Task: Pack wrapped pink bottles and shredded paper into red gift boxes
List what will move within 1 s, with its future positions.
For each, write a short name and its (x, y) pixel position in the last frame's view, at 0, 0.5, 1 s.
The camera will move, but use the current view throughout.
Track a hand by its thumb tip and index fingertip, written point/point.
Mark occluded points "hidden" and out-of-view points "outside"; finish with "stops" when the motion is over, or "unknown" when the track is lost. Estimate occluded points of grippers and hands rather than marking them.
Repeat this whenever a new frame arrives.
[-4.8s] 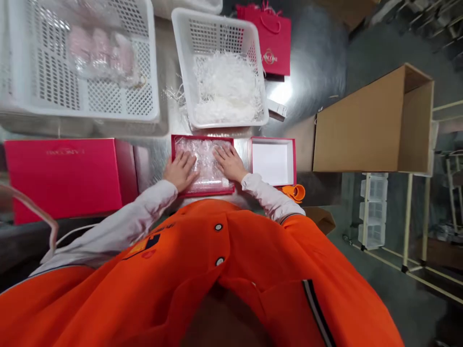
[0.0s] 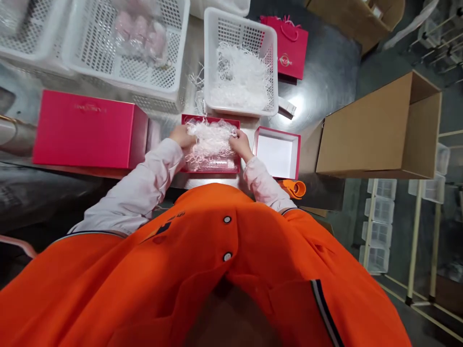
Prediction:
left hand: (199, 142)/(199, 133) (200, 151)/(188, 136) (216, 145)/(207, 127)
right hand: (227, 138)/(226, 135) (217, 153)/(214, 137) (211, 143)/(219, 126)

